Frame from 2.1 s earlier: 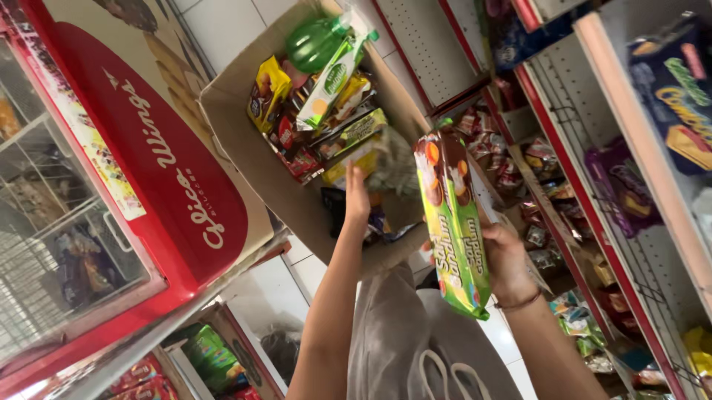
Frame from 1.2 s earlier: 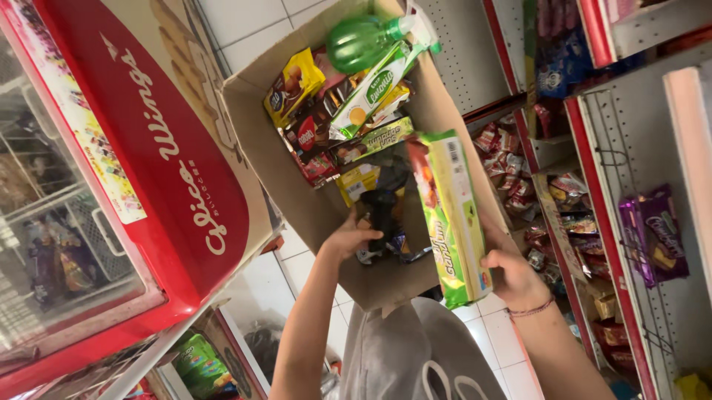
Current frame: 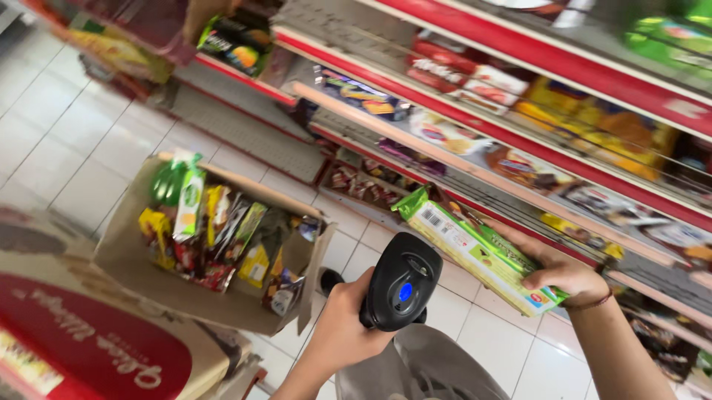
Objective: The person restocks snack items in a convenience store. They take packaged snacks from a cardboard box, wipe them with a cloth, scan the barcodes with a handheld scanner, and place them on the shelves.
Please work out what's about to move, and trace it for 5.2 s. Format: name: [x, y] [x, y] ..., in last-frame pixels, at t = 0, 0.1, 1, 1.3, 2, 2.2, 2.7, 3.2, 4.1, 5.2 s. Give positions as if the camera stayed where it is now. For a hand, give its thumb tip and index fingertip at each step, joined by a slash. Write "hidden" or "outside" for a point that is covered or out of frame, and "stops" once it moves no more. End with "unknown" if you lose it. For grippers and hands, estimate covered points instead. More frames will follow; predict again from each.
black handheld barcode scanner: [402, 282] [423, 288] [570, 281] outside [703, 295] [703, 220] [688, 70] outside [614, 64] [534, 173]
green Sari Gandum biscuit pack: [478, 251] [500, 258] outside outside outside outside outside outside outside outside
left hand: [401, 315]/[397, 283] [420, 319]/[417, 285] [571, 307]/[546, 242] [658, 350]/outside [645, 293]/[652, 218] [631, 240]/[655, 160] [630, 135]/[636, 79] [629, 124]/outside [585, 126]/[571, 99] [536, 207]/[523, 196]
right hand: [523, 288]/[485, 225] [534, 300]/[499, 231] [587, 324]/[650, 267] [621, 294]/[690, 242] outside outside outside outside outside [681, 163]/outside

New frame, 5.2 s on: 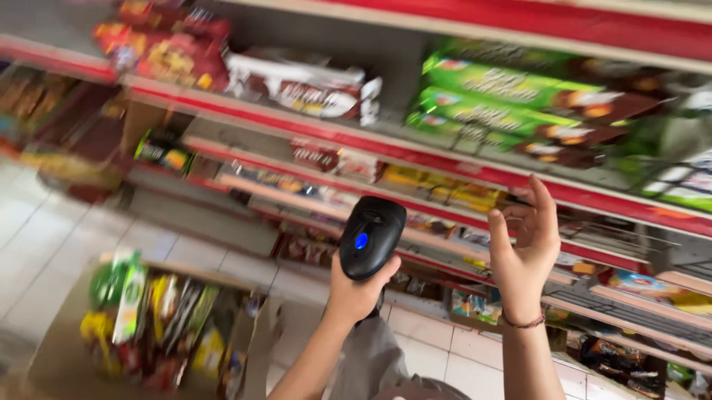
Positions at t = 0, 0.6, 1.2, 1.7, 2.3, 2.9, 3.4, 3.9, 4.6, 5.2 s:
black handheld barcode scanner: [370, 239] [229, 381] [193, 354] [212, 336] [208, 334] [157, 324] [221, 316] [346, 344] [379, 350] [394, 309]
green Sari Gandum biscuit pack: [190, 320] [190, 320] [190, 320] [225, 296] [199, 296] [108, 297] [186, 285] [386, 319] [485, 347] outside
left hand: [397, 262]/[389, 253] [248, 375]/[248, 383] [202, 344]/[204, 348] [220, 326]/[222, 329] [217, 327]/[219, 329] [158, 336]/[178, 303] [244, 333]/[234, 289] [352, 379]/[348, 350] [391, 385]/[390, 346] [413, 339]/[411, 302]
right hand: [494, 213]/[531, 177] [289, 295]/[284, 275] [246, 309]/[244, 300] [261, 291]/[260, 272] [239, 292]/[243, 280] [223, 314]/[203, 310] [339, 292]/[334, 273] [453, 342]/[456, 316] [517, 383]/[549, 359] outside

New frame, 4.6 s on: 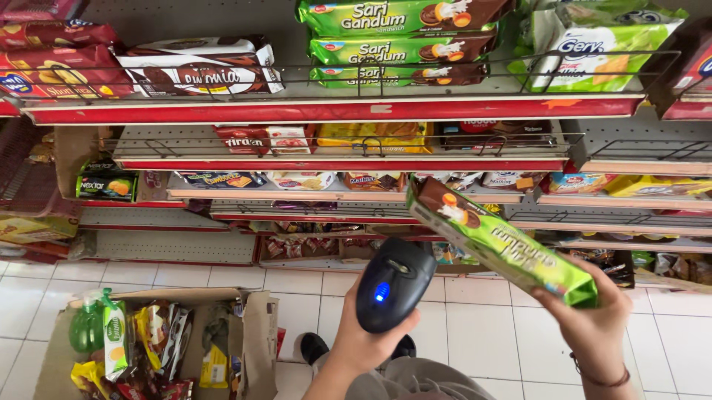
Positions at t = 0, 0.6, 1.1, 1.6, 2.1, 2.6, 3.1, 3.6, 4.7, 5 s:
black handheld barcode scanner: [394, 286] [399, 243] [427, 261] [392, 296] [345, 168] [338, 97] [326, 88] [339, 96] [334, 53] [323, 80]
green Sari Gandum biscuit pack: [501, 242] [468, 276] [468, 312] [528, 182] [465, 56] outside outside outside outside outside
left hand: [415, 316]/[404, 279] [425, 265]/[414, 233] [439, 313]/[444, 251] [432, 324]/[390, 222] [389, 187]/[339, 105] [370, 123]/[355, 106] [359, 114]/[347, 95] [376, 119]/[338, 37] [370, 79]/[326, 20] [360, 101]/[317, 50]
right hand: [537, 288]/[562, 255] [518, 334]/[508, 308] [482, 252]/[500, 211] [609, 154]/[632, 155] [551, 113]/[579, 85] [547, 27]/[566, 31] [535, 18]/[546, 12] [475, 45]/[510, 15] [468, 39]/[501, 1] [462, 51]/[500, 7]

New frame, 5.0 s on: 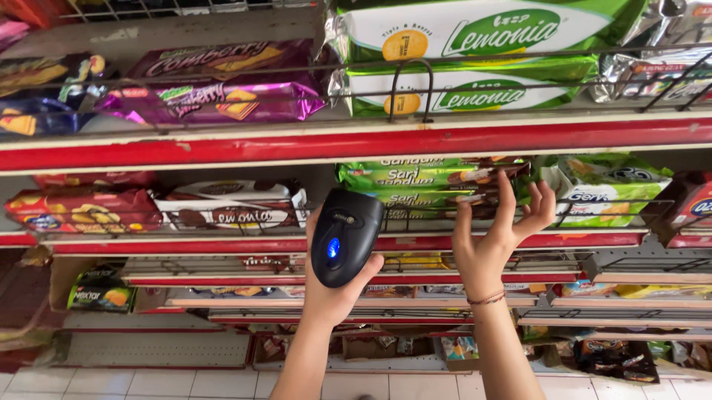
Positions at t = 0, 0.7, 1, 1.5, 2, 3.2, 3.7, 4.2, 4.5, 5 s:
black handheld barcode scanner: [345, 238] outside outside outside outside outside outside outside outside outside
left hand: [380, 259]/[339, 210] outside outside outside outside outside outside outside outside outside
right hand: [467, 202]/[499, 175] [379, 328]/[385, 299] [329, 393]/[320, 368] outside outside outside/[252, 398] outside outside outside outside

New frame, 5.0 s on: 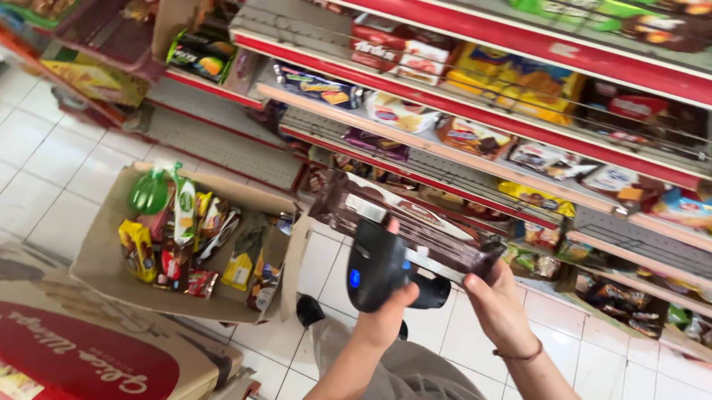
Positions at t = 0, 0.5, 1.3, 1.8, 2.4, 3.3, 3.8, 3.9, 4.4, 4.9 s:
black handheld barcode scanner: [384, 270] [458, 295] [436, 266] [425, 262] [409, 225] [339, 122] [347, 162] [332, 147] [291, 63] outside
brown and white Lemonia biscuit pack: [406, 228] [528, 243] [565, 282] [542, 280] [483, 197] [359, 50] [451, 55] [444, 49] outside outside
left hand: [418, 286]/[395, 227] [470, 316]/[463, 289] [454, 297]/[457, 248] [459, 286]/[443, 234] [444, 239]/[360, 174] [342, 92]/[334, 46] [352, 130]/[359, 120] [349, 124]/[357, 111] [310, 79]/[326, 43] [302, 10]/outside
right hand: [469, 277]/[468, 244] [547, 283]/[555, 250] [558, 318]/[577, 316] [575, 304]/[584, 302] [513, 228]/[511, 193] [360, 138]/[403, 80] [440, 70]/[469, 33] [426, 69]/[454, 31] [483, 22]/outside [478, 3]/[495, 0]

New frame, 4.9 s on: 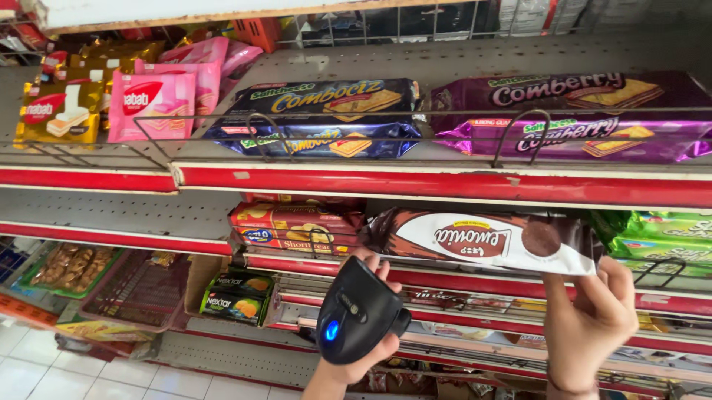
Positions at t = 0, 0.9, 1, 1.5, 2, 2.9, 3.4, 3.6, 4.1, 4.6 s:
black handheld barcode scanner: [358, 312] [383, 271] [382, 272] [374, 260] [372, 271] [375, 269] [363, 280] [363, 278] [371, 275] [372, 274]
brown and white Lemonia biscuit pack: [481, 240] [469, 226] [467, 226] [473, 224] [471, 227] stops
left hand: [394, 342]/[364, 257] [410, 304]/[386, 219] [409, 303]/[380, 218] [397, 293]/[392, 263] [397, 304]/[385, 267] [398, 299]/[385, 263] [391, 311]/[379, 263] [391, 310]/[372, 247] [399, 308]/[378, 244] [402, 306]/[379, 234]
right hand: [547, 271]/[567, 273] [545, 245]/[557, 249] [544, 247]/[551, 247] [544, 245]/[576, 236] [548, 247]/[557, 239] [529, 254]/[539, 240] [533, 253]/[544, 238] [531, 253]/[543, 241] [529, 258]/[540, 244] [529, 259]/[543, 245]

